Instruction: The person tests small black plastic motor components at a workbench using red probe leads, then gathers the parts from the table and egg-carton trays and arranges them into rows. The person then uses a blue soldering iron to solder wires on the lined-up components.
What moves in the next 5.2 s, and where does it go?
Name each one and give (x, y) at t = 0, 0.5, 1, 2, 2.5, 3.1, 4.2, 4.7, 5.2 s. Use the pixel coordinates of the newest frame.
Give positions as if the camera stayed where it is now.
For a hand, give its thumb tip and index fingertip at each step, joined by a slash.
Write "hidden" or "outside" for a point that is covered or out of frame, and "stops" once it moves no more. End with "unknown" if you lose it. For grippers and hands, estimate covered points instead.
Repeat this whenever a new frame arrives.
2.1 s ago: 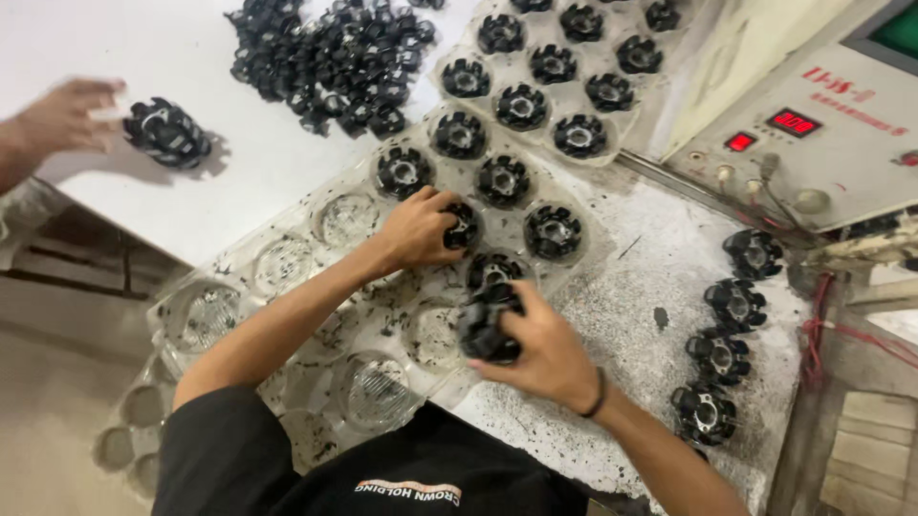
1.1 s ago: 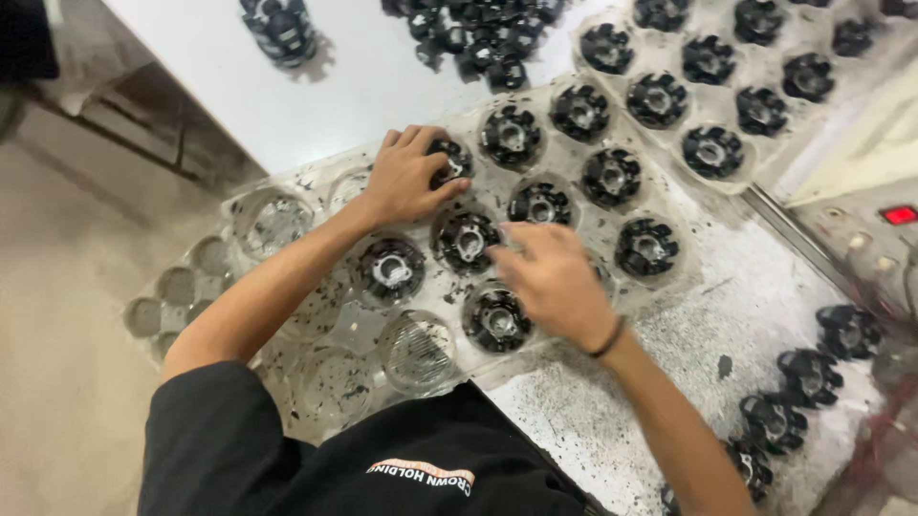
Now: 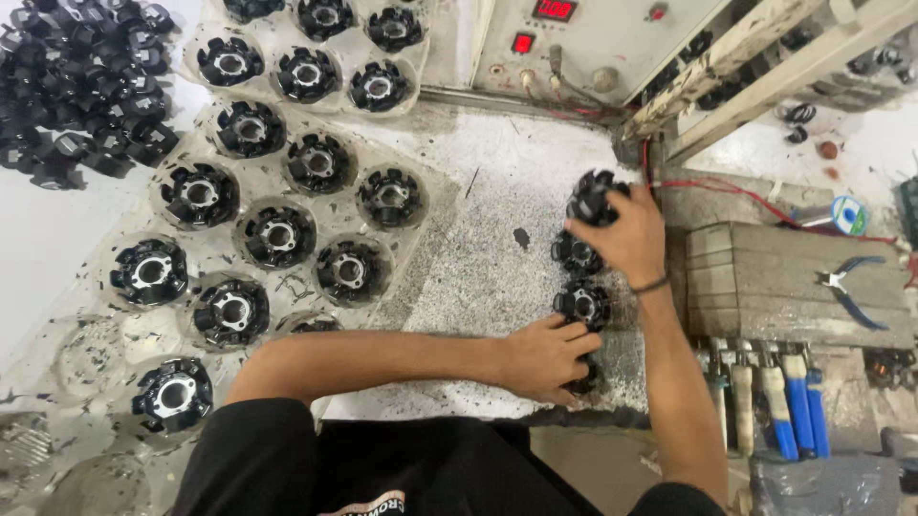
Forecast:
clear plastic tray: (222, 315) (222, 315) (222, 315) (254, 297) (230, 311) (242, 313) (242, 9) (261, 29) outside
black round stator: (149, 271) (149, 271) (149, 271) (149, 271) (149, 271) (160, 264) outside outside outside
black round stator: (231, 311) (231, 311) (231, 311) (231, 311) (231, 311) (241, 305) (240, 11) (258, 17) outside
black round stator: (313, 327) (313, 327) (313, 327) (313, 327) (313, 327) (316, 350) (290, 74) (313, 75) outside
black round stator: (597, 198) (616, 208) (584, 220) (176, 465) outside outside (113, 132) (147, 159) (338, 93)
black round stator: (578, 251) (614, 218) (594, 228) (222, 462) (130, 487) (88, 502) (18, 21) (74, 82) (251, 63)
black round stator: (582, 302) (609, 229) (600, 238) (251, 455) (251, 414) (265, 437) (218, 108) (245, 121) (365, 35)
black round stator: (595, 303) (609, 303) (143, 289) (93, 356) (93, 356) (93, 351) outside outside outside
black round stator: (578, 367) (604, 290) (138, 271) (38, 446) (38, 446) outside outside (26, 20) (173, 48)
left hand: (562, 406)/(564, 373) (598, 335)/(600, 300) (187, 300)/(137, 298) outside/(109, 479) outside/(84, 494) outside/(42, 501) outside (50, 86)/(42, 68) (240, 40)/(229, 40)
right hand: (570, 228)/(599, 206) (590, 240)/(622, 202) (564, 257)/(586, 232) (246, 456)/(205, 454) outside (345, 158)/(367, 107) outside (402, 47)/(431, 17) outside

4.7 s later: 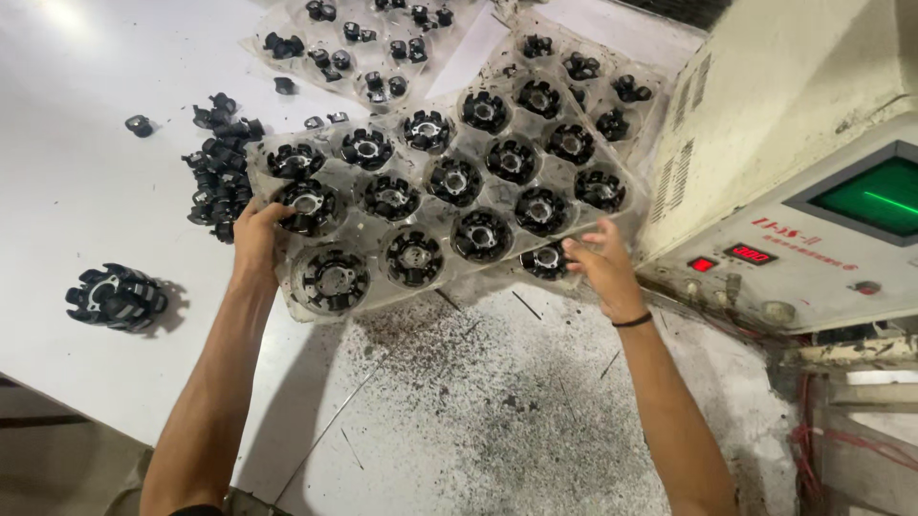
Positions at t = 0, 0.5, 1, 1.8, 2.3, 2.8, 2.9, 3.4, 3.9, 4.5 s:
clear plastic tray: (450, 186) (510, 144) (543, 118) (577, 74) stops
black round stator: (426, 130) (465, 110) (500, 89) (526, 51) (511, 51) (511, 51) (511, 51) (511, 51) (511, 51) hidden
black round stator: (453, 181) (515, 139) (551, 110) (580, 66) stops
black round stator: (482, 235) (569, 173) (610, 136) (635, 83) stops
black round stator: (333, 280) (496, 253) (560, 223) (610, 168) stops
black round stator: (306, 206) (433, 213) (497, 196) (551, 146) stops
black round stator: (413, 258) (532, 208) (582, 175) (623, 122) stops
black round stator: (366, 148) (426, 145) (470, 126) (511, 85) stops
black round stator: (294, 159) (380, 189) (438, 172) (493, 127) stops
pile of small black components: (224, 175) (224, 175) (224, 175) (224, 175) (306, 193) (337, 218) (355, 223) (361, 237) (363, 248) (459, 301)
left hand: (289, 207)/(288, 191) (438, 203)/(426, 197) (478, 223)/(427, 211) (557, 182)/(519, 150) (251, 168)/(197, 136) (333, 169)/(309, 133) (359, 137)/(330, 101) (378, 194)/(377, 149) (361, 204)/(345, 166) (455, 247)/(445, 209)
right hand: (568, 233)/(598, 209) (612, 141)/(638, 95) (524, 290)/(561, 258) (576, 226)/(600, 189) (499, 264)/(509, 234) (494, 270)/(508, 240) (497, 268)/(511, 239) (494, 279)/(505, 240) (365, 201)/(368, 157) (458, 257)/(456, 218)

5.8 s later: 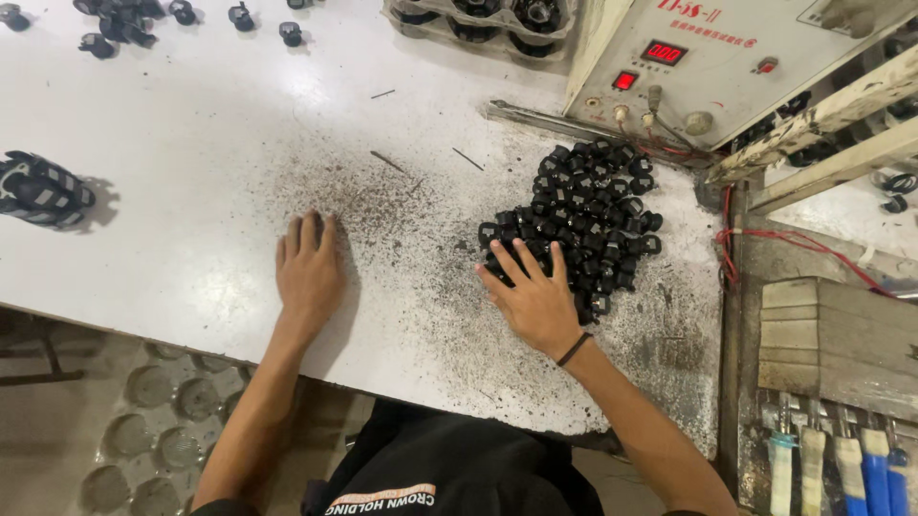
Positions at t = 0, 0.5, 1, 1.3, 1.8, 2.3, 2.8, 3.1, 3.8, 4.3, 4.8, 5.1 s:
pile of small black components: (581, 222) (599, 220) (667, 237) stops
small black bobbin: hidden hidden (598, 152) (551, 190) (512, 214) (522, 222) (527, 225) (530, 228) (528, 237) (524, 238) (528, 221) (525, 220)
small black bobbin: hidden hidden hidden hidden hidden hidden (550, 260) (533, 279) (549, 260) (520, 256) (523, 252) (520, 242)
small black bobbin: hidden hidden hidden hidden hidden hidden hidden hidden hidden hidden (545, 280) (514, 295)
left hand: (342, 240)/(335, 209) (571, 215)/(571, 181) (591, 170)/(607, 126) (546, 199)/(567, 165) (496, 228)/(534, 197) (518, 233)/(529, 216) (519, 231)/(536, 219) (519, 231)/(542, 222) (519, 249)/(540, 233) (517, 246)/(538, 238) (519, 273)/(538, 239) (512, 267)/(543, 234)
right hand: (486, 298)/(476, 268) (522, 295)/(505, 271) (609, 281)/(617, 252) (570, 251)/(575, 224) (543, 241)/(544, 211) (551, 238)/(553, 207) (550, 269)/(548, 245) (545, 290)/(538, 263) (544, 264)/(553, 253) (518, 269)/(524, 272) (549, 293)/(554, 274) (518, 298)/(523, 298)

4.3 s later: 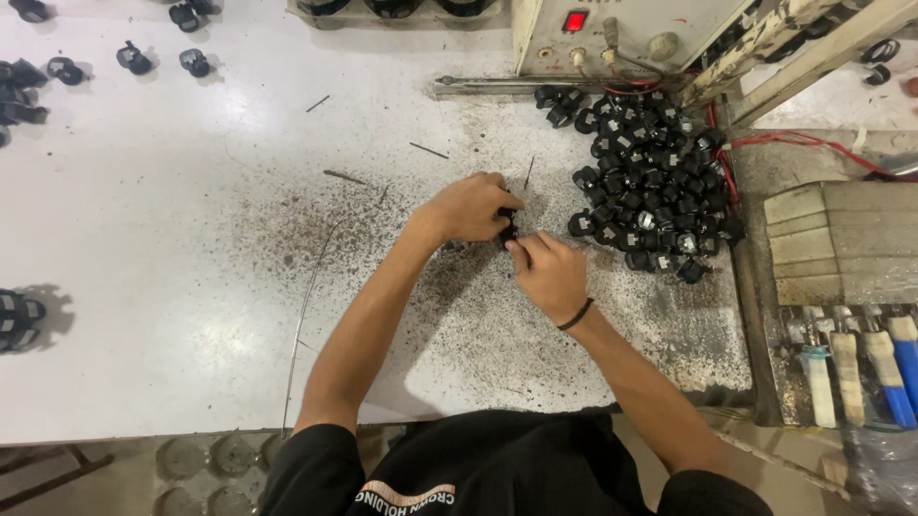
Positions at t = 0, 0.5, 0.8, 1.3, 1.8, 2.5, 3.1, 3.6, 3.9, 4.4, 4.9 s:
small black bobbin: (506, 214) (506, 195) (503, 195) (502, 193) (502, 197) stops
small black bobbin: (508, 234) (509, 228) (504, 220) stops
small black bobbin: hidden (540, 253) (512, 277) (506, 237) stops
small black bobbin: hidden hidden hidden (568, 190) (533, 285) (506, 260) stops
small black bobbin: hidden hidden hidden hidden hidden (555, 260) (504, 298) (505, 284) (505, 276) stops
small black bobbin: hidden hidden hidden hidden hidden hidden (588, 244) (546, 289) (505, 318) (507, 300) (506, 298)
small black bobbin: hidden hidden hidden hidden hidden hidden hidden hidden hidden (576, 276) (506, 339)
left hand: (502, 224)/(521, 210) (511, 251)/(521, 210) (502, 247)/(525, 204) (503, 262)/(526, 195) (501, 269)/(525, 200) (499, 295)/(538, 200) (496, 295)/(534, 207) (503, 301)/(508, 282) (498, 307)/(501, 299) (500, 330)/(502, 316) (495, 333)/(503, 322)
right hand: (509, 247)/(516, 248) (547, 264)/(547, 243) (517, 279)/(522, 276) (577, 193)/(563, 183) (539, 283)/(543, 284) (545, 268)/(558, 255) (565, 264)/(577, 245) (560, 300)/(552, 277) (506, 339)/(512, 336) (585, 288)/(592, 287) (518, 333)/(534, 332)

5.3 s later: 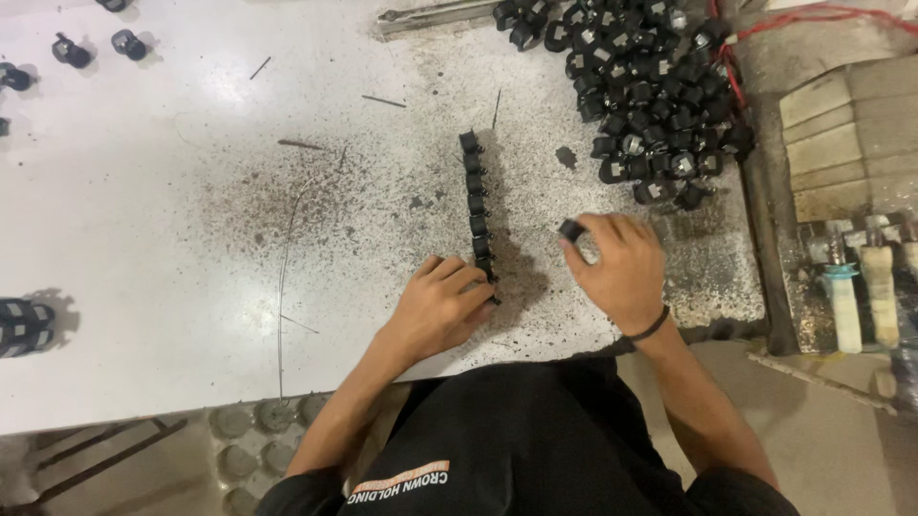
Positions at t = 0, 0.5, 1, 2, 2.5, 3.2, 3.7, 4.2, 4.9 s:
small black bobbin: (571, 229) (492, 313) (489, 287) stops
small black bobbin: hidden hidden (587, 188) (504, 134) (499, 132) (504, 139) (507, 148) (507, 142) (507, 133)
small black bobbin: hidden hidden hidden hidden (544, 128) (506, 159) (507, 157) (509, 155) (511, 163)
small black bobbin: hidden hidden hidden hidden hidden hidden (536, 170) (511, 179) (513, 182)
small black bobbin: hidden hidden hidden hidden hidden hidden hidden (611, 138) (516, 204)
left hand: (484, 307)/(487, 291) (482, 308)/(489, 294) (489, 330)/(493, 313) (477, 141)/(485, 119) (485, 133)/(488, 111) (501, 139)/(520, 125) (505, 164)/(524, 139) (515, 173)/(533, 139) (512, 189)/(531, 146)
right hand: (566, 239)/(579, 222) (497, 327)/(509, 320) (582, 205)/(589, 189) (514, 130)/(533, 149) (540, 129)/(540, 112) (527, 146)/(534, 142) (555, 183)/(546, 161) (607, 164)/(598, 138) (523, 212)/(531, 210)

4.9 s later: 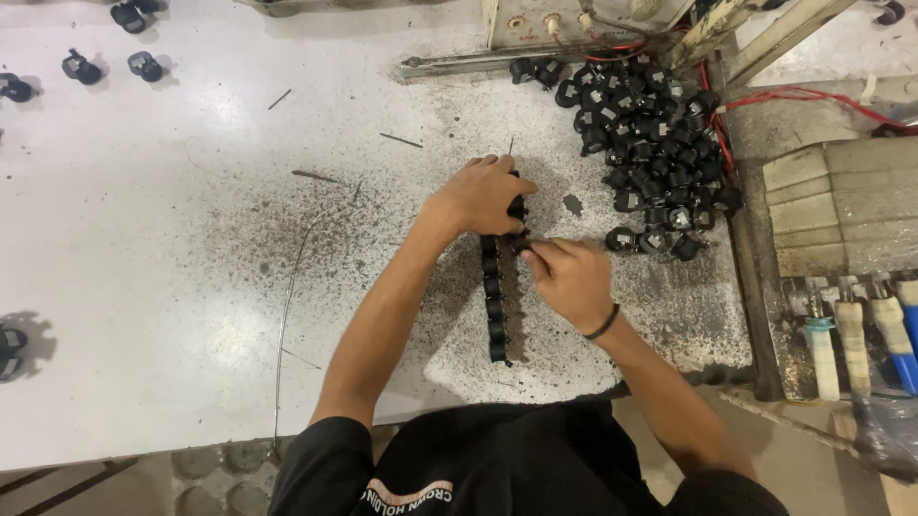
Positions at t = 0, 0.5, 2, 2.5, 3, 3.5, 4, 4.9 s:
small black bobbin: hidden (574, 203) (524, 278) (523, 281) (522, 261) stops
small black bobbin: hidden hidden hidden (569, 265) (525, 308) (524, 300) (521, 295) (516, 284)
small black bobbin: hidden hidden (648, 241) (648, 241) (648, 241) (648, 241) (541, 336) (525, 306)
left hand: (517, 231)/(535, 191) (518, 256)/(540, 183) (514, 278)/(552, 183) (517, 274)/(547, 170) (513, 294)/(515, 284) (509, 290)/(515, 284) (514, 314)/(522, 303) (515, 338)/(520, 329)
right hand: (528, 254)/(535, 252) (580, 216)/(581, 206) (523, 291)/(534, 281) (546, 275)/(573, 254) (529, 323)/(532, 313) (553, 277)/(567, 267) (543, 341)/(554, 332) (551, 361)/(558, 349)

